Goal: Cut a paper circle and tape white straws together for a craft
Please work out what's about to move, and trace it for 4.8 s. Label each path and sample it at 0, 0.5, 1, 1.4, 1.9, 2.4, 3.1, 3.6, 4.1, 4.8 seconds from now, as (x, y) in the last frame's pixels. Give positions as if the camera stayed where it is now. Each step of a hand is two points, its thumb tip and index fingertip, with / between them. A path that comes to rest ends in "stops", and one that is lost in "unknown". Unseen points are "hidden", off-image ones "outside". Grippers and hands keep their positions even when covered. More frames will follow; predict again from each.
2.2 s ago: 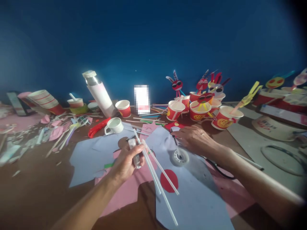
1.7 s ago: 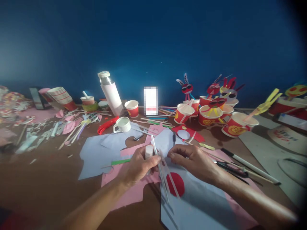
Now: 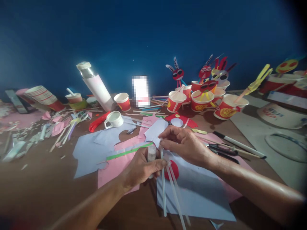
white glue stick: (152, 157) (152, 156) (153, 156) (144, 148) (140, 146) (140, 146) (140, 144) (140, 143) (139, 142) (137, 144)
white straw: (175, 198) (174, 200) (178, 200) (169, 173) (181, 186) (177, 181) (170, 168) (171, 168) (171, 164) (166, 162)
white straw: (178, 191) (173, 188) (176, 190) (172, 174) (168, 165) (167, 167) hidden hidden hidden hidden
white straw: (164, 181) (163, 181) (165, 180) (157, 159) (156, 162) (156, 161) (155, 156) (159, 143) (154, 137) (155, 138)
left hand: (169, 160)/(162, 164) (172, 162)/(165, 164) (170, 159)/(165, 165) (161, 147)/(154, 155) (154, 147)/(154, 150) (153, 146)/(154, 149) (154, 145)/(155, 149) (154, 142)/(154, 143) (154, 141)/(152, 141) (155, 142)/(153, 147)
right hand: (161, 142)/(161, 140) (164, 137)/(166, 137) (165, 133)/(164, 132) (161, 148)/(165, 150) (163, 144)/(165, 148) (161, 142)/(164, 148) (156, 151)/(161, 154) (160, 145)/(165, 148) (158, 142)/(163, 146) (165, 140)/(165, 146)

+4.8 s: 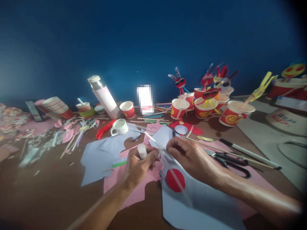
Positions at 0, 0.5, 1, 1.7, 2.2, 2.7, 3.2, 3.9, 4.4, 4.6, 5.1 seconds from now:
white glue stick: (142, 153) (140, 150) (142, 151) (142, 150) (138, 150) (144, 153) (146, 153) (128, 137) (135, 137) (135, 135) (135, 137)
white straw: (172, 172) (171, 171) (173, 175) (180, 179) (184, 167) (168, 140) (182, 147) (208, 160) (208, 161) (208, 160) (165, 152)
white straw: hidden (173, 158) hidden hidden hidden hidden (175, 135) (185, 124) (184, 126) (183, 126) (172, 145)
white straw: (159, 146) (173, 131) (170, 144) (166, 142) (174, 132) (172, 135) (179, 130) (190, 116) (188, 118) (186, 118) (163, 167)
left hand: (160, 150)/(158, 155) (154, 147)/(153, 150) (156, 149)/(154, 153) (155, 149)/(156, 153) (150, 146)/(148, 147) (159, 152)/(158, 153) (159, 151)/(162, 153) (131, 131)/(131, 127) (139, 135)/(139, 132) (138, 137)/(134, 126) (157, 147)/(163, 151)
right hand: (169, 149)/(170, 154) (175, 136)/(178, 142) (167, 148)/(175, 156) (162, 158)/(167, 163) (172, 142)/(175, 152) (164, 149)/(170, 157) (169, 147)/(172, 153) (177, 134)/(177, 139) (177, 136)/(177, 141) (176, 137)/(177, 142) (179, 150)/(172, 152)

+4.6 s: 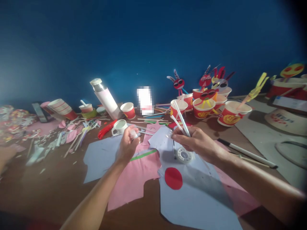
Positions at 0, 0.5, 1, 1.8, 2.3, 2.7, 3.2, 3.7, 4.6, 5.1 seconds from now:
white straw: (202, 158) (163, 151) hidden hidden (164, 156) (163, 154) (165, 148) (165, 143) stops
white straw: (179, 127) (169, 144) (159, 161) (168, 146) (166, 154) (165, 153) (166, 147) (165, 142) stops
white straw: (182, 119) (160, 165) (157, 176) (170, 144) (166, 154) (165, 153) (165, 147) stops
left hand: (138, 137)/(134, 126) (154, 146)/(161, 150) (160, 153)/(158, 151) (154, 148)/(155, 152) (155, 148)/(158, 153) (157, 150)/(158, 154) (155, 151)/(155, 153) (149, 145)/(147, 146) (144, 143)/(147, 146) (149, 146)/(148, 147)
right hand: (172, 136)/(174, 141) (176, 149)/(169, 151) (170, 156)/(167, 159) (167, 149)/(171, 161) (170, 158)/(172, 167) (170, 158)/(173, 167) (167, 152)/(169, 154) (175, 143)/(176, 145) (173, 144)/(174, 144) (172, 145)/(174, 146)

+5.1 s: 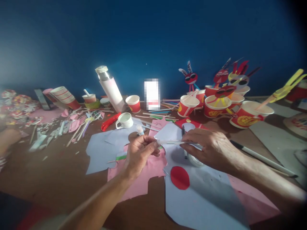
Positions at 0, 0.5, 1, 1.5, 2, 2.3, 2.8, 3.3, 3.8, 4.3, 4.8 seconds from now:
white straw: (176, 143) (177, 141) (169, 146) (165, 149) (167, 147) (168, 149) (169, 145) (167, 147) (167, 149) (166, 154) (169, 153)
white straw: (176, 142) (177, 140) (169, 146) hidden hidden hidden hidden hidden hidden hidden hidden
white straw: (176, 142) (177, 140) (169, 146) hidden hidden hidden hidden hidden hidden hidden hidden
left hand: (158, 142)/(156, 143) (158, 141)/(155, 142) (163, 145)/(160, 146) (164, 145)/(162, 146) (164, 143)/(165, 146) (160, 142)/(164, 147) (163, 147)/(166, 144) (168, 149)/(169, 149) (167, 148)/(168, 149) (162, 151)/(164, 153) (162, 147)/(163, 149)
right hand: (183, 143)/(184, 144) (192, 134)/(186, 129) (179, 146)/(173, 144) (180, 150)/(169, 146) (184, 152)/(176, 151) (178, 150)/(177, 156) (176, 146)/(175, 156) (172, 148)/(173, 158) (172, 151)/(174, 161) (171, 156)/(171, 162) (173, 155)/(169, 153)

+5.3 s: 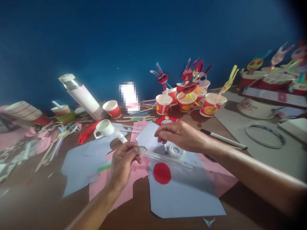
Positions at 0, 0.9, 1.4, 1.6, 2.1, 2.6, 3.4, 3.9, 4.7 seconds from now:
white straw: (166, 162) (173, 184) (177, 195) (174, 194) (167, 160) (169, 169) (165, 194) (138, 200) (152, 183)
white straw: (167, 159) (166, 182) (179, 182) (177, 181) (174, 173) (170, 168) (165, 172) (164, 173) (154, 162)
white straw: (167, 159) hidden hidden hidden hidden (166, 163) (162, 162) (163, 164) (156, 158)
left hand: (139, 148)/(138, 150) (145, 157)/(146, 160) (146, 153)/(150, 151) (143, 151)/(149, 146) (135, 149)/(147, 143) (136, 151)/(144, 148) (138, 145)/(144, 149) (135, 142)/(133, 158) (138, 151)/(140, 146)
right hand: (161, 132)/(158, 137) (151, 159)/(158, 166) (153, 156)/(158, 163) (154, 156)/(159, 161) (154, 148)/(157, 154) (153, 142)/(157, 148) (151, 143)/(154, 149) (151, 143)/(155, 148) (152, 143)/(152, 146)

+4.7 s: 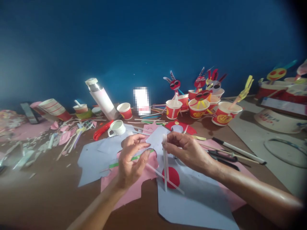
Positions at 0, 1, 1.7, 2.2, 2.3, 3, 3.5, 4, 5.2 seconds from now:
white straw: (166, 164) (162, 153) (162, 151) (161, 155) (161, 155) (175, 134) (173, 137) (174, 138) (169, 198)
white straw: (167, 160) (176, 136) (176, 139) (181, 134) (181, 134) (208, 119) (204, 120) (203, 119) (196, 124)
left hand: (151, 151)/(153, 146) (158, 159)/(159, 170) (157, 157)/(162, 167) (159, 156)/(165, 168) (159, 155)/(165, 168) (153, 154)/(157, 168) (156, 157)/(155, 171) (157, 161)/(154, 176) (174, 180)/(169, 188)
right hand: (164, 145)/(164, 148) (165, 143)/(168, 153) (164, 145)/(165, 153) (167, 141)/(170, 151) (168, 140)/(172, 151) (195, 109)/(196, 116) (191, 111)/(194, 119) (190, 111)/(196, 121) (177, 126)/(186, 138)

